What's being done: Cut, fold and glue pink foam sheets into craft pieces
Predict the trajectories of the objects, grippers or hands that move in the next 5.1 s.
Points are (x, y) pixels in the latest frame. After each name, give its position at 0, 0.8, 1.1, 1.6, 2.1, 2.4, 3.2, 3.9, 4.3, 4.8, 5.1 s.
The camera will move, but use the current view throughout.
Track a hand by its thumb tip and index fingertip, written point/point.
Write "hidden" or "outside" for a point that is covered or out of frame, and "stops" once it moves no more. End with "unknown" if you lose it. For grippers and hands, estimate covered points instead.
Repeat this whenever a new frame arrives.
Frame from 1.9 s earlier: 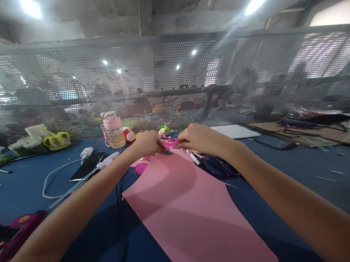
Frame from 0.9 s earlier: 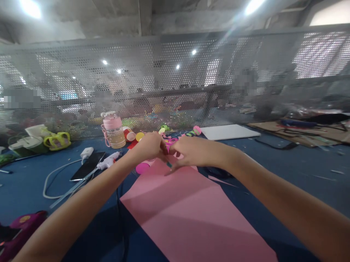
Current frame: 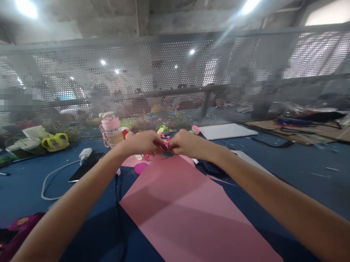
left hand: (161, 153)/(166, 154) (161, 160)/(162, 155) (160, 159)/(162, 153) (158, 156)/(163, 156) (159, 155)/(161, 154) (159, 153)/(159, 154) (160, 158)/(163, 159) (162, 164)/(162, 160) (165, 168)/(162, 159) (168, 166)/(163, 154) (171, 161)/(160, 163)
right hand: (171, 151)/(168, 156) (166, 162)/(169, 159) (166, 161)/(167, 159) (168, 160)/(168, 160) (169, 163)/(168, 159) (171, 164)/(167, 160) (172, 164)/(170, 163) (171, 162)/(170, 165) (173, 168)/(172, 162) (170, 152)/(167, 154) (178, 115)/(184, 125)

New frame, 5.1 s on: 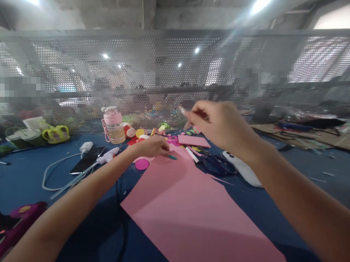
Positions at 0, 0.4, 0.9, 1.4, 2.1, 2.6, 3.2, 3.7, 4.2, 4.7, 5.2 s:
large pink sheet: (190, 208) (183, 200) (186, 200) (187, 201) (187, 202) (186, 202) (186, 201) (187, 201) (187, 201) (186, 201) (186, 206)
left hand: (173, 158)/(162, 159) (170, 156)/(171, 157) (172, 154)/(171, 153) (168, 150)/(165, 154) (170, 154)/(166, 155) (176, 159)/(166, 157) (173, 160)/(170, 156) (167, 149)/(163, 154) (172, 153)/(167, 153) (175, 156)/(169, 154) (168, 148)/(168, 153)
right hand: (185, 111)/(189, 122) (163, 226)/(155, 192) (168, 228)/(158, 192) stops

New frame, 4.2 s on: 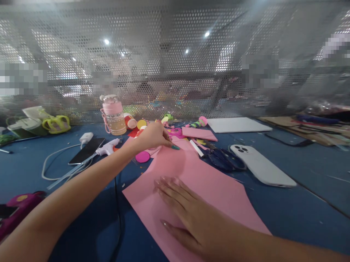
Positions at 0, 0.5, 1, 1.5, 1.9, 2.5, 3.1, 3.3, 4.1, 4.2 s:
large pink sheet: (188, 199) (187, 199) (186, 202) (188, 200) (188, 201) (189, 203) (190, 205) (191, 204) (201, 206) (201, 206)
left hand: (173, 145)/(168, 145) (177, 149)/(170, 147) (169, 140)/(169, 146) (165, 141)/(164, 145) (168, 144)/(164, 145) (171, 147)/(166, 145) (166, 145)/(168, 138) unknown
right hand: (167, 227)/(156, 190) (169, 227)/(156, 192) (194, 122)/(189, 124) (181, 90)/(181, 100) (174, 131)/(174, 135) (171, 132)/(171, 137) (169, 141)/(169, 146) (170, 141)/(169, 146) (168, 144)/(169, 148) (168, 144)/(169, 149)

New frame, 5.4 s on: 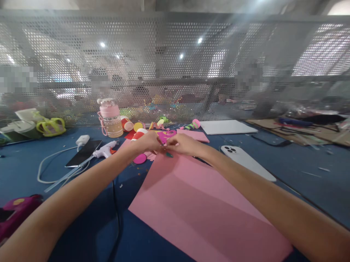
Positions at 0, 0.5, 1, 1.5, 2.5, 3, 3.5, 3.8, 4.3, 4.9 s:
large pink sheet: (197, 204) (199, 205) (181, 211) (181, 216) (181, 217) (183, 215) (183, 215) (183, 214) (189, 215) (186, 217)
left hand: (165, 154)/(163, 150) (169, 156)/(166, 151) (168, 160)/(169, 146) (170, 165)/(172, 152) (166, 165)/(169, 160) (165, 164)/(167, 162) (164, 163)/(167, 161) (163, 165)/(166, 161) (163, 163)/(168, 162) (166, 169)/(167, 163)
right hand: (165, 146)/(169, 152) (168, 148)/(175, 153) (170, 159)/(176, 162) (171, 174)/(173, 165) (170, 174)/(172, 166) (170, 173)/(172, 165) (171, 170)/(171, 167) (172, 172)/(171, 166) (172, 175)/(176, 165) (176, 169)/(173, 167)

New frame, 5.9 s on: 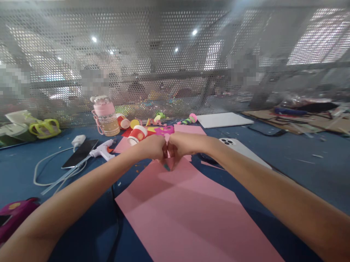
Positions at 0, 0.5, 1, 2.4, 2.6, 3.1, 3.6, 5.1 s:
large pink sheet: (186, 210) (189, 209) (188, 209) (192, 200) (186, 193) (192, 193) (192, 193) (201, 200)
small pink strip: hidden hidden hidden (175, 148) hidden hidden hidden (169, 153)
left hand: (165, 165)/(164, 160) (164, 165)/(165, 159) (160, 163)/(163, 159) (172, 151)/(168, 148) (165, 148)/(168, 145) (174, 177)/(176, 157) (176, 168)/(170, 145) (223, 226)/(214, 173)
right hand: (171, 173)/(172, 162) (173, 170)/(175, 158) (170, 160)/(173, 158) (180, 152)/(178, 149) (175, 174)/(172, 163) (188, 192)/(181, 158) (179, 182)/(179, 163) (193, 144)/(194, 136)

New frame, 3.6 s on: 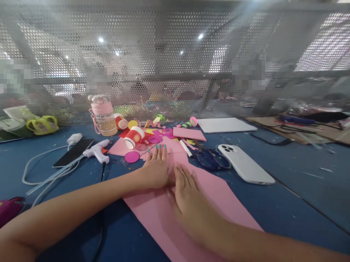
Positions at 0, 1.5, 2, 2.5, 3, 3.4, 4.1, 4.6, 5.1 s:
large pink sheet: (185, 204) (192, 213) (204, 218) (191, 207) (166, 191) (165, 196) (166, 201) stops
left hand: (169, 174)/(165, 150) (214, 247)/(209, 184) (188, 224)/(190, 186) (172, 162)/(166, 149) (162, 148)/(161, 150) (164, 157)/(163, 152) (161, 143)/(162, 147) (163, 151)/(159, 151) (160, 146)/(158, 150)
right hand: (171, 191)/(173, 169) (190, 149)/(192, 142) (189, 165)/(188, 173) (178, 169)/(188, 161) (175, 164)/(179, 168) (176, 167)/(176, 163) stops

